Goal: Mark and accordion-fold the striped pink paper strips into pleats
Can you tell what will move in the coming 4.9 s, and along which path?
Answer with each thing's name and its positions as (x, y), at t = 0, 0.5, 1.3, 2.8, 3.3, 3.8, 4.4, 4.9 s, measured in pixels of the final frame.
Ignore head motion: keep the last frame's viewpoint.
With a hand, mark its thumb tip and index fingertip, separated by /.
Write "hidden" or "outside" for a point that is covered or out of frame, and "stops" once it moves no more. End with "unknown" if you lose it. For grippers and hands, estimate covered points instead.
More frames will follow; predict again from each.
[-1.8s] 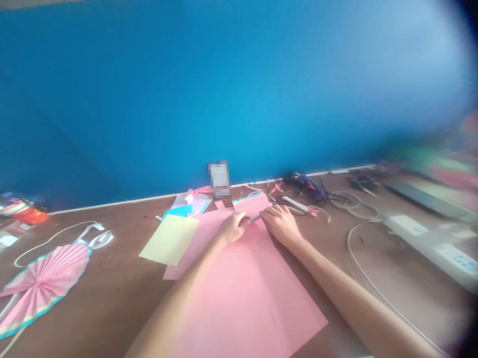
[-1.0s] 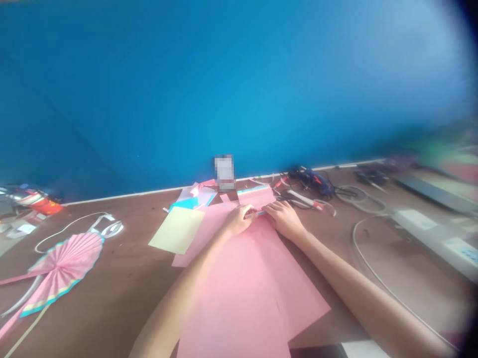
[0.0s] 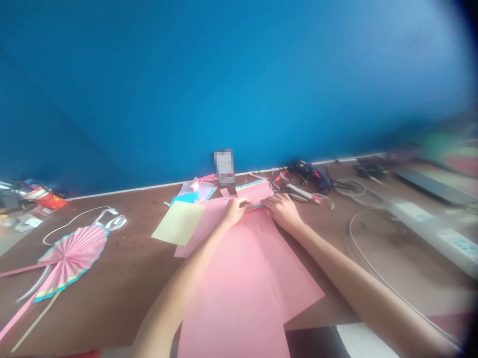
pink pleated paper with blue stripe: (255, 194) (256, 193) (257, 203) (259, 224) (262, 223) (262, 229) stops

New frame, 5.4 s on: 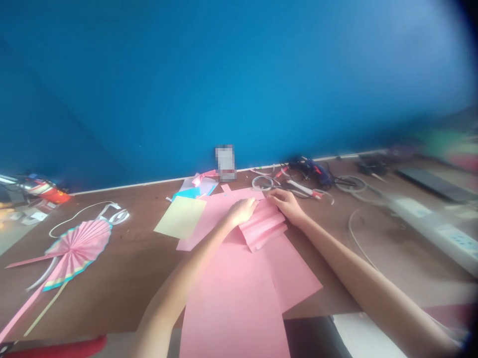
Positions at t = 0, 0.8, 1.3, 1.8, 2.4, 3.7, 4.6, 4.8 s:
left hand: (259, 201)/(256, 209) (264, 203)/(257, 214) (255, 203)/(243, 209) (258, 205)/(249, 212) (255, 204)/(250, 211) (252, 207)/(255, 211) stops
right hand: (269, 196)/(268, 199) (267, 198)/(269, 199) (268, 196)/(271, 199) (266, 199)/(267, 200) (266, 203)/(265, 203) (272, 208)/(265, 211) (267, 207)/(264, 211) (267, 207)/(266, 211)

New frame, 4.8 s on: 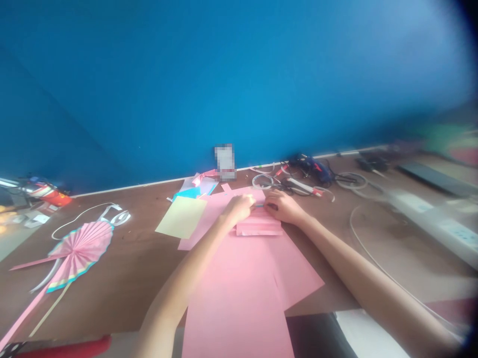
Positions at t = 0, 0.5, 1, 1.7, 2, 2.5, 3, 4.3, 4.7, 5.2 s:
left hand: (252, 206)/(253, 209) (249, 205)/(254, 209) (247, 205)/(255, 208) (251, 204)/(254, 208) (247, 208)/(250, 209) (247, 205)/(250, 208) (245, 204)/(252, 206) (246, 204)/(253, 207) (240, 204)/(247, 202) (240, 204)/(249, 204)
right hand: (267, 206)/(266, 209) (267, 205)/(263, 207) (268, 206)/(257, 207) (268, 205)/(256, 204) (267, 203)/(262, 205) (266, 203)/(263, 204) (269, 203)/(262, 205) (271, 204)/(259, 205) (275, 202)/(271, 204) (265, 202)/(267, 202)

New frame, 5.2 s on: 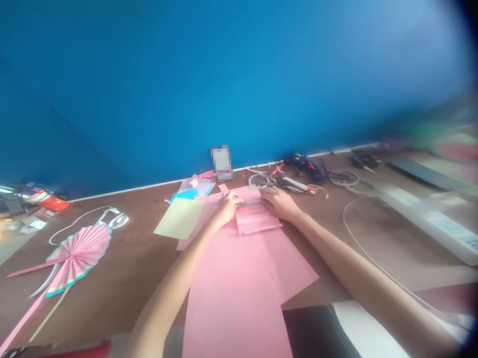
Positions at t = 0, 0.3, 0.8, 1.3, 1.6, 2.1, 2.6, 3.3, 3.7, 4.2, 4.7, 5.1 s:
pink pleated paper with blue stripe: (257, 218) (256, 218) (246, 190) (246, 196) stops
left hand: (237, 203)/(246, 203) (244, 202)/(249, 203) (240, 198)/(249, 193) (247, 208)/(248, 209) (247, 205)/(251, 207) (244, 208)/(246, 210) (242, 207)/(244, 208) (239, 208)/(245, 205) (239, 206)/(244, 209) (236, 206)/(243, 210) (238, 207)/(245, 207) (238, 207)/(246, 207)
right hand: (262, 201)/(263, 201) (262, 200)/(263, 202) (267, 200)/(259, 199) (261, 205)/(259, 208) (262, 205)/(255, 206) (261, 204)/(257, 207) (258, 207)/(257, 208) (257, 206)/(256, 207) (257, 207)/(253, 206) (256, 211)/(250, 208) stops

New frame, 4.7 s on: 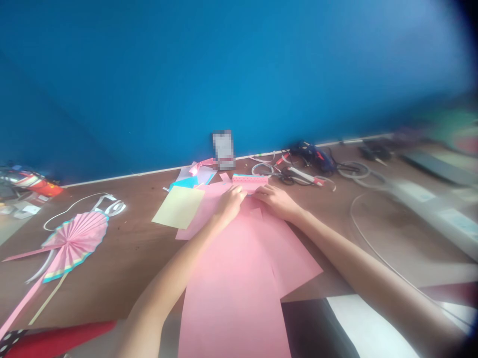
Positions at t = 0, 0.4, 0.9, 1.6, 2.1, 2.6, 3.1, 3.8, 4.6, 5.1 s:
pink pleated paper with blue stripe: (250, 185) (250, 185) (250, 184) (251, 186) (250, 186) (250, 186) (251, 194) (255, 214) (251, 210) (249, 210)
right hand: (259, 202)/(251, 198) (258, 203)/(250, 198) (259, 203)/(246, 199) (270, 195)/(265, 198) (265, 197)/(260, 198) (263, 193)/(261, 196) (261, 194)/(260, 194) (261, 197)/(259, 198) (266, 194)/(259, 186) (267, 195)/(256, 197)

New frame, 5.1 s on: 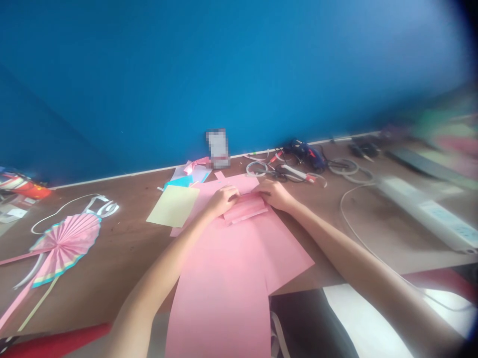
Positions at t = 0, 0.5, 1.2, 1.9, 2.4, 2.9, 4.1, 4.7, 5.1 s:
left hand: (238, 198)/(240, 200) (235, 198)/(239, 202) (224, 200)/(223, 199) (225, 194)/(225, 194) (236, 194)/(241, 196) (236, 195)/(242, 198) (230, 201)/(233, 199) (240, 193)/(239, 196) (240, 194)/(241, 195)
right hand: (262, 193)/(252, 195) (267, 194)/(253, 198) (254, 195)/(250, 198) (256, 197)/(247, 197) (255, 196)/(244, 195) (256, 196)/(245, 195) (258, 193)/(252, 197) (257, 196)/(254, 194) (253, 195)/(254, 194)

